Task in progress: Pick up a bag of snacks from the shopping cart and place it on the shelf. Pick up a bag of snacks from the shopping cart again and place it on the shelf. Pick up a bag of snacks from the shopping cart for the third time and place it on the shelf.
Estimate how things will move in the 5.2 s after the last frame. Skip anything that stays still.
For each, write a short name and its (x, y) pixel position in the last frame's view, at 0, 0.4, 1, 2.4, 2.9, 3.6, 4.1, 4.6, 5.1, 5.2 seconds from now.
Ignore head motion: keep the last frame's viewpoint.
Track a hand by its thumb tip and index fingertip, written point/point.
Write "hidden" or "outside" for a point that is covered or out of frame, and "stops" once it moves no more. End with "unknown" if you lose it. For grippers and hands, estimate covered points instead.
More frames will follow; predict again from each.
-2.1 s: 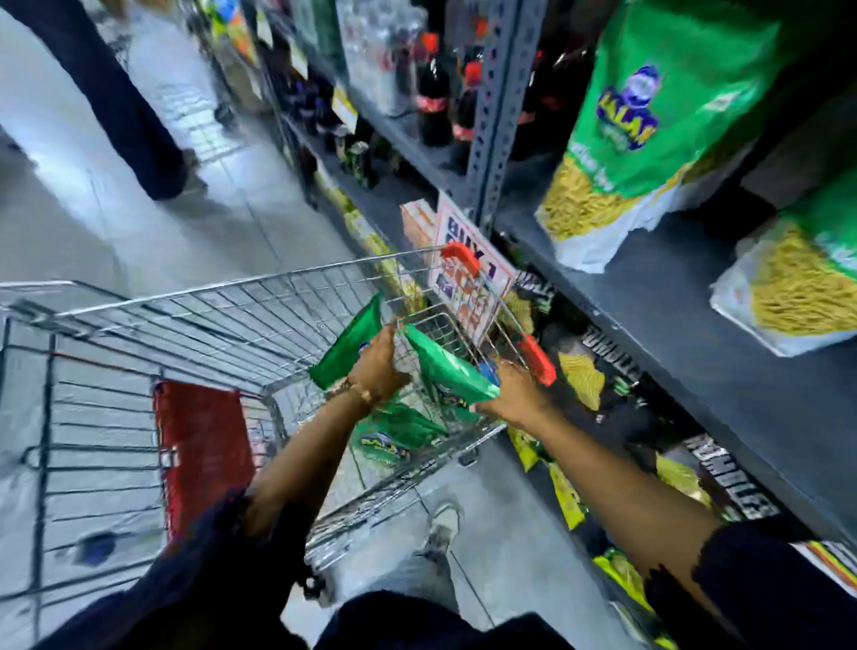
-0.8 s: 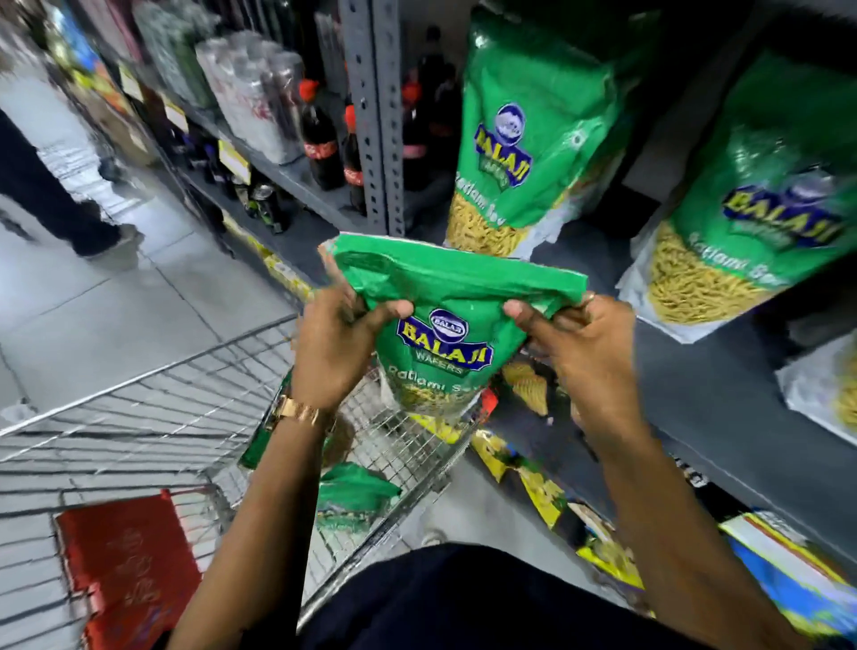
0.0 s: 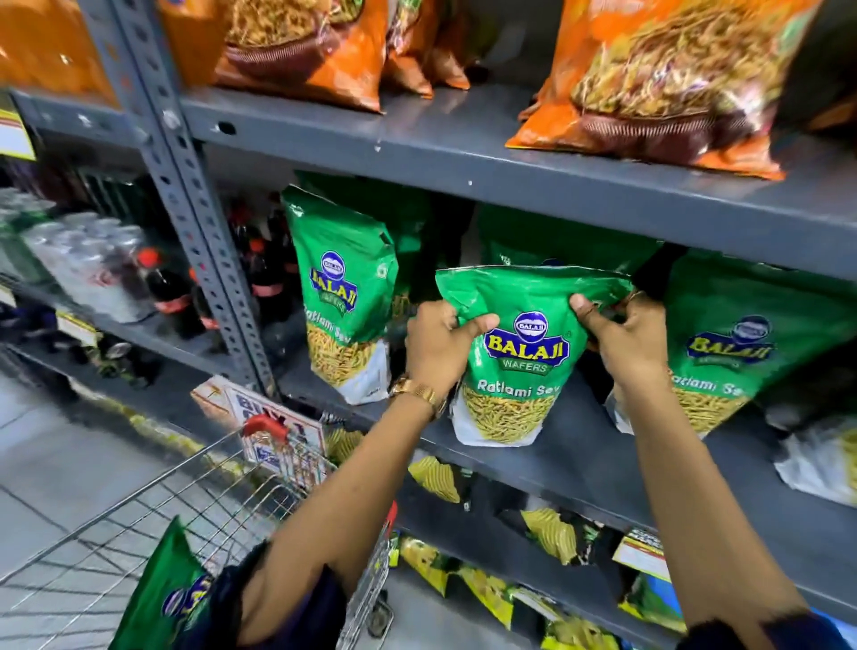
green Balaji Ratlami Sev bag: (522, 351) (521, 357) (554, 351) stops
green Balaji Ratlami Sev bag: outside outside outside (246, 560) (470, 449) (732, 426) (731, 420) (714, 416) stops
left hand: (499, 316)/(446, 333) (479, 335)/(458, 332) outside/(179, 621) (182, 584)/(182, 584) (427, 424)/(414, 419) (746, 389)/(653, 388) (736, 384)/(663, 405) (580, 448)/(570, 426) outside outside
right hand: (568, 297)/(579, 291) (561, 320)/(654, 294) outside/(259, 575) (283, 534)/(275, 516) (536, 406)/(545, 380) (831, 388)/outside (828, 381)/outside (636, 473)/(641, 443) (275, 601)/(269, 554) (242, 614)/(245, 568)

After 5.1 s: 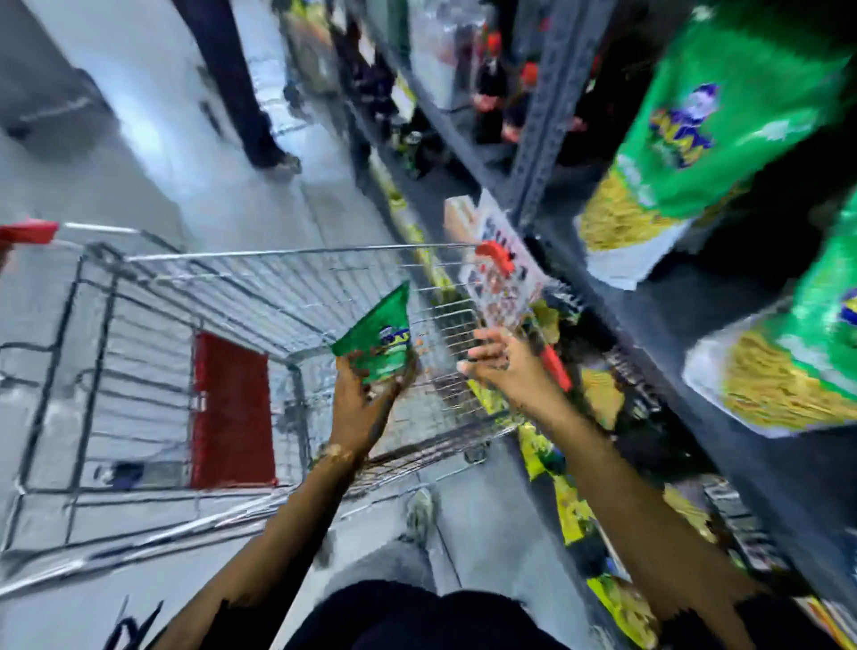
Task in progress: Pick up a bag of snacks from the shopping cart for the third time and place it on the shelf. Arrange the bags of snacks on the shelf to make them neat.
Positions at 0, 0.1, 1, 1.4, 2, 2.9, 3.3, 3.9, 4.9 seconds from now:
green Balaji Ratlami Sev bag: (379, 343) (379, 343) (370, 327) (395, 299) (696, 330) outside outside outside outside
left hand: (403, 379)/(379, 352) (388, 379)/(346, 352) (370, 349)/(358, 337) (376, 309)/(365, 299) (643, 324)/(675, 284) unknown
right hand: (465, 375)/(473, 343) (436, 366)/(447, 341) (374, 328)/(385, 313) (405, 299)/(418, 284) (755, 344)/(764, 335) unknown

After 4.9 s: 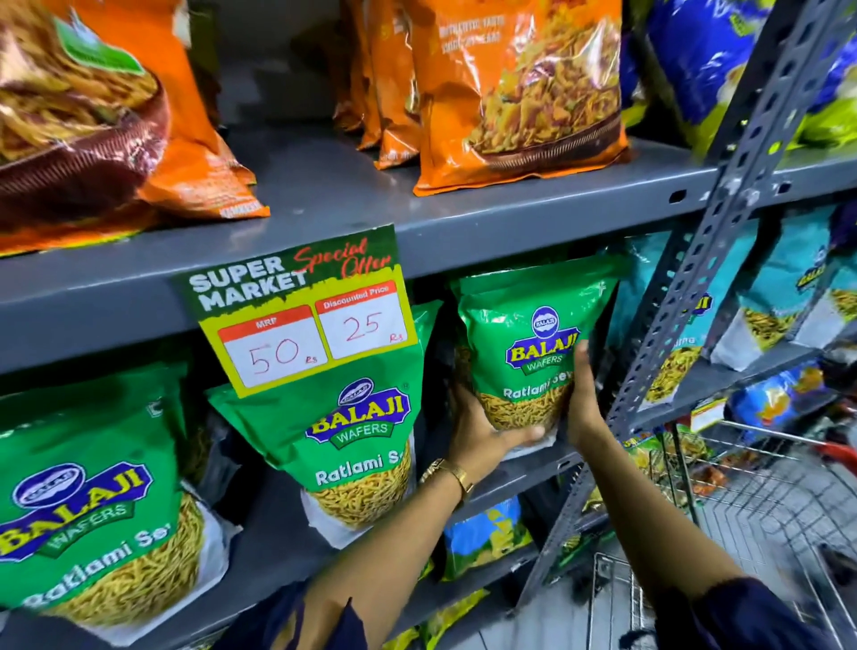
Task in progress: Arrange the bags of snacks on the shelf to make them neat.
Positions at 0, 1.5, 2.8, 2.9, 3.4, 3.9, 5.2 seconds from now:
green Balaji Ratlami Sev bag: (83, 509) (83, 509) (125, 487) (130, 483) (164, 496) stops
green Balaji Ratlami Sev bag: (351, 429) (385, 418) (376, 424) (376, 424) (376, 424) (376, 424) hidden
green Balaji Ratlami Sev bag: (536, 348) (482, 430) (482, 430) (482, 430) (482, 430) hidden hidden
left hand: (553, 427)/(476, 372) (317, 454)/(347, 432) outside/(59, 517) outside/(66, 506) outside/(19, 533) outside outside
right hand: (570, 340)/(536, 335) (439, 403)/(405, 395) (159, 492)/(143, 487) (162, 496)/(148, 492) (154, 525)/(238, 478) outside outside

